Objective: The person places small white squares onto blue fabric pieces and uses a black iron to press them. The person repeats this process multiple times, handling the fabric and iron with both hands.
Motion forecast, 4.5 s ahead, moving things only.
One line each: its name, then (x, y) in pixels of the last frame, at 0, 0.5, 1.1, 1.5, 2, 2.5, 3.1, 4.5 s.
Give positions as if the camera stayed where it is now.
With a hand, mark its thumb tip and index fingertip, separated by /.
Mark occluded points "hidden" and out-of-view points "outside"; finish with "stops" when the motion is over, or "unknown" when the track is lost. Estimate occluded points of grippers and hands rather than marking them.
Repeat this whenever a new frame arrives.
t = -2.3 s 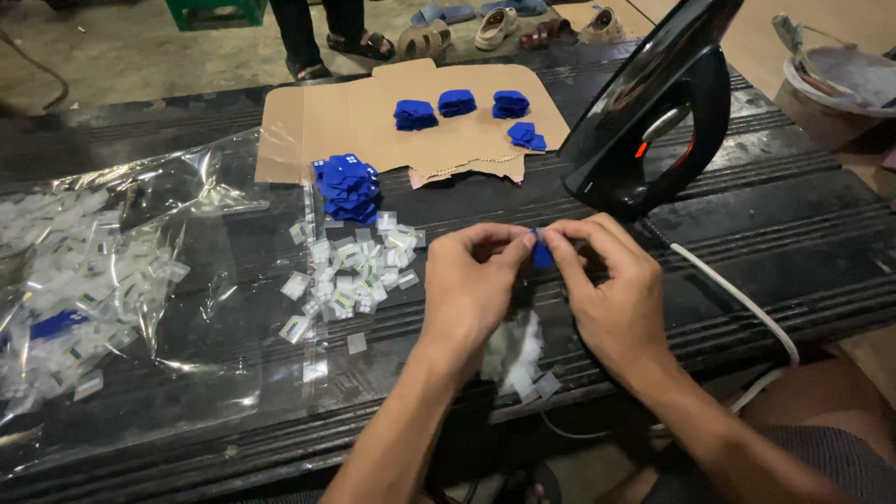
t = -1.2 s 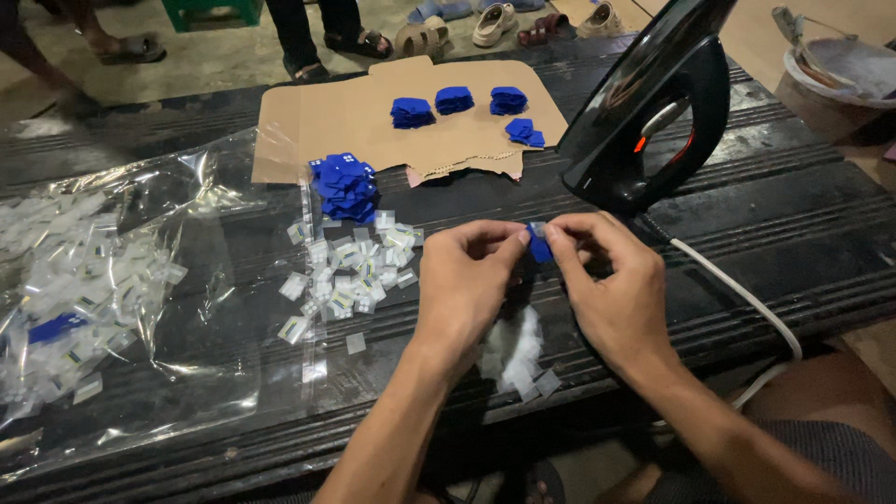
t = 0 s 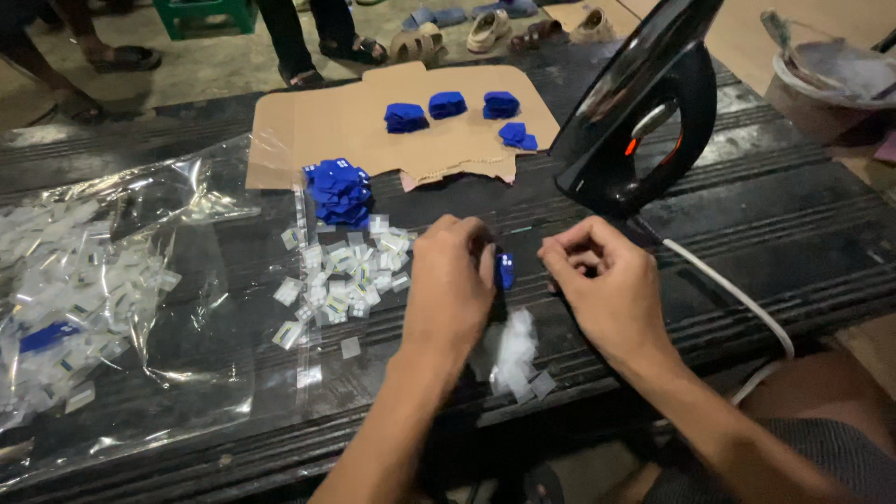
small translucent transfer square: (543, 252) (530, 255) (518, 246) (512, 249) (514, 246) (505, 254) stops
left hand: (485, 247)/(490, 243) (495, 267)/(491, 261) (507, 240)/(512, 243) (502, 238)/(505, 246) (494, 284)/(501, 278) stops
right hand: (550, 250)/(553, 253) (533, 257)/(535, 251) (523, 263)/(523, 242) (516, 260)/(514, 237) (519, 263)/(521, 240) (510, 266)/(503, 240) stops

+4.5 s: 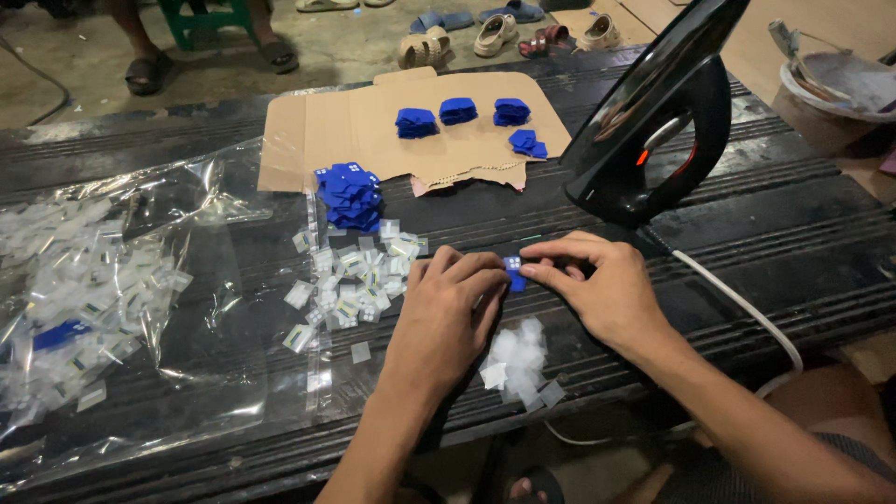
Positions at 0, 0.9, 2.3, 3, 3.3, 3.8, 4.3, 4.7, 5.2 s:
right hand: (523, 271)/(520, 250) (524, 276)/(521, 253) (526, 275)/(520, 251) (522, 275)/(520, 254) (524, 276)/(520, 254) (522, 277)/(518, 255) (524, 274)/(520, 252) (602, 204)/(609, 193) (697, 116)/(691, 146)

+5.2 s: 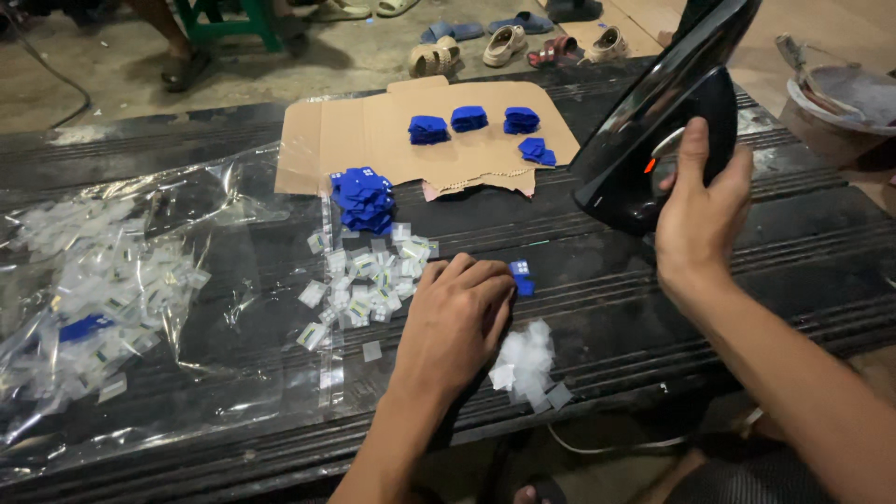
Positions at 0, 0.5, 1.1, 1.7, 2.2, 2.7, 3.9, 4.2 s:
black iron: (665, 133) (686, 200) (668, 241) (661, 243) (663, 243) (672, 214) (634, 145) (640, 148)
right hand: (701, 123)/(695, 152) (625, 125)/(677, 142) (599, 215)/(649, 185) (592, 217)/(640, 190) (597, 220)/(640, 190) (616, 176)/(668, 152) (722, 120)/(678, 149) (723, 135)/(707, 171)

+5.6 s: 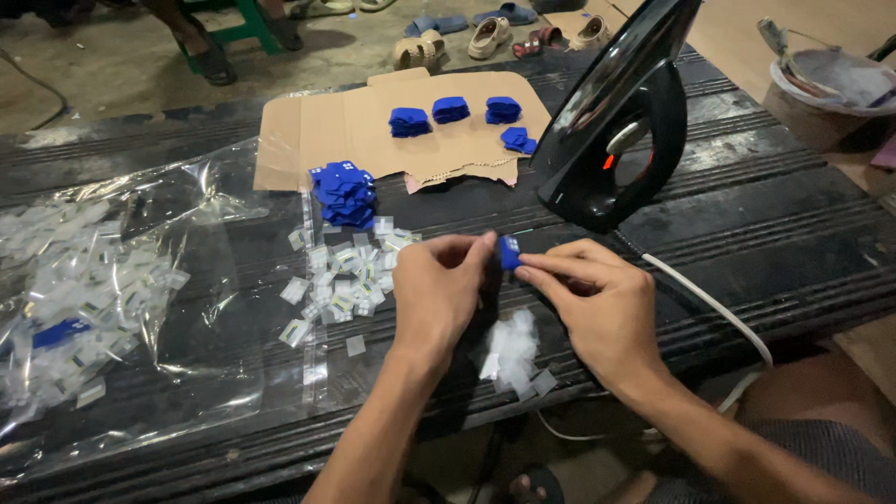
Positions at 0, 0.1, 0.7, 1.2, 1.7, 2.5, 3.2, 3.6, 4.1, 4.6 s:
blue fabric piece with white print: (508, 252) (508, 252) (516, 251) (524, 260) (494, 245) (339, 174) hidden hidden hidden hidden
small translucent transfer square: (511, 244) (512, 245) (516, 244) (527, 245) (534, 276) (519, 316) hidden hidden hidden hidden
left hand: (491, 238)/(493, 243) (493, 249)/(498, 247) (512, 252)/(513, 243) (510, 258)/(514, 249) (479, 238)/(483, 231) (321, 160)/(327, 154) (431, 285)/(427, 274) (385, 256)/(383, 254) (469, 171)/(473, 171) (492, 168)/(520, 133)
right hand: (524, 272)/(520, 253) (525, 272)/(520, 252) (520, 261)/(520, 245) (540, 245)/(532, 245) (537, 264)/(532, 268) (529, 321)/(522, 310) (535, 270)/(525, 287) (528, 283)/(523, 287) stops

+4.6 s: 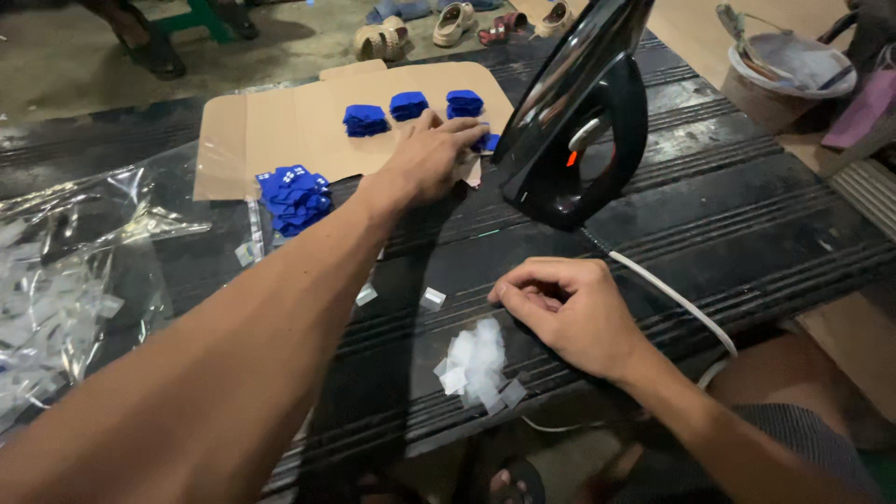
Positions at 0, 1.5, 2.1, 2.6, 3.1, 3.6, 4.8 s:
small bunch of blue fabric pieces: (483, 141) (458, 173) (450, 198) (443, 211) (449, 220) (452, 212) (422, 204)
left hand: (458, 166)/(485, 128) (440, 172)/(472, 160) (423, 213)/(455, 156) (414, 210)/(440, 149) (402, 206)/(424, 140) (410, 196)/(432, 127) (421, 249)/(411, 233)

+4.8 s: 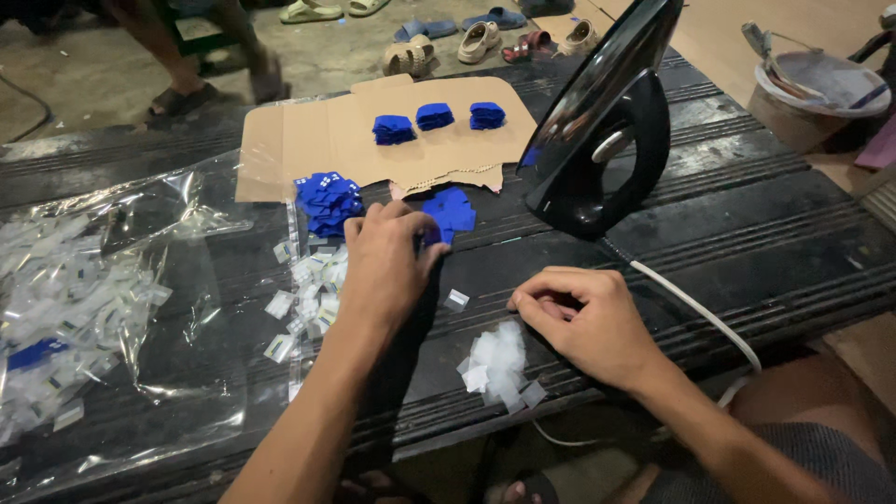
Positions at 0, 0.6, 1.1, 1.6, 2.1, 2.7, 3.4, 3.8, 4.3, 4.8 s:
plain blue fabric piece: hidden hidden (453, 215) (469, 230) (486, 272) (488, 267) (489, 265) (490, 266) (489, 269) hidden
small white transfer square: hidden hidden hidden hidden hidden hidden (282, 296) (375, 263) (454, 254) (505, 250)
left hand: (445, 253)/(436, 238) (415, 262)/(418, 236) (413, 261)/(415, 240) (418, 265)/(413, 242) (386, 262)/(396, 243) (287, 307)/(274, 262) (280, 301)/(254, 271) (381, 267)/(354, 228) (447, 269)/(454, 248) (507, 262)/(503, 243)
right hand: (513, 300)/(514, 311) (460, 239)/(451, 227) (442, 235)/(438, 232) (471, 246)/(471, 231) (491, 284)/(487, 262) (494, 287)/(488, 265) (495, 283)/(490, 262) (496, 282)/(491, 263) (498, 274)/(492, 267) (509, 261)/(504, 239)

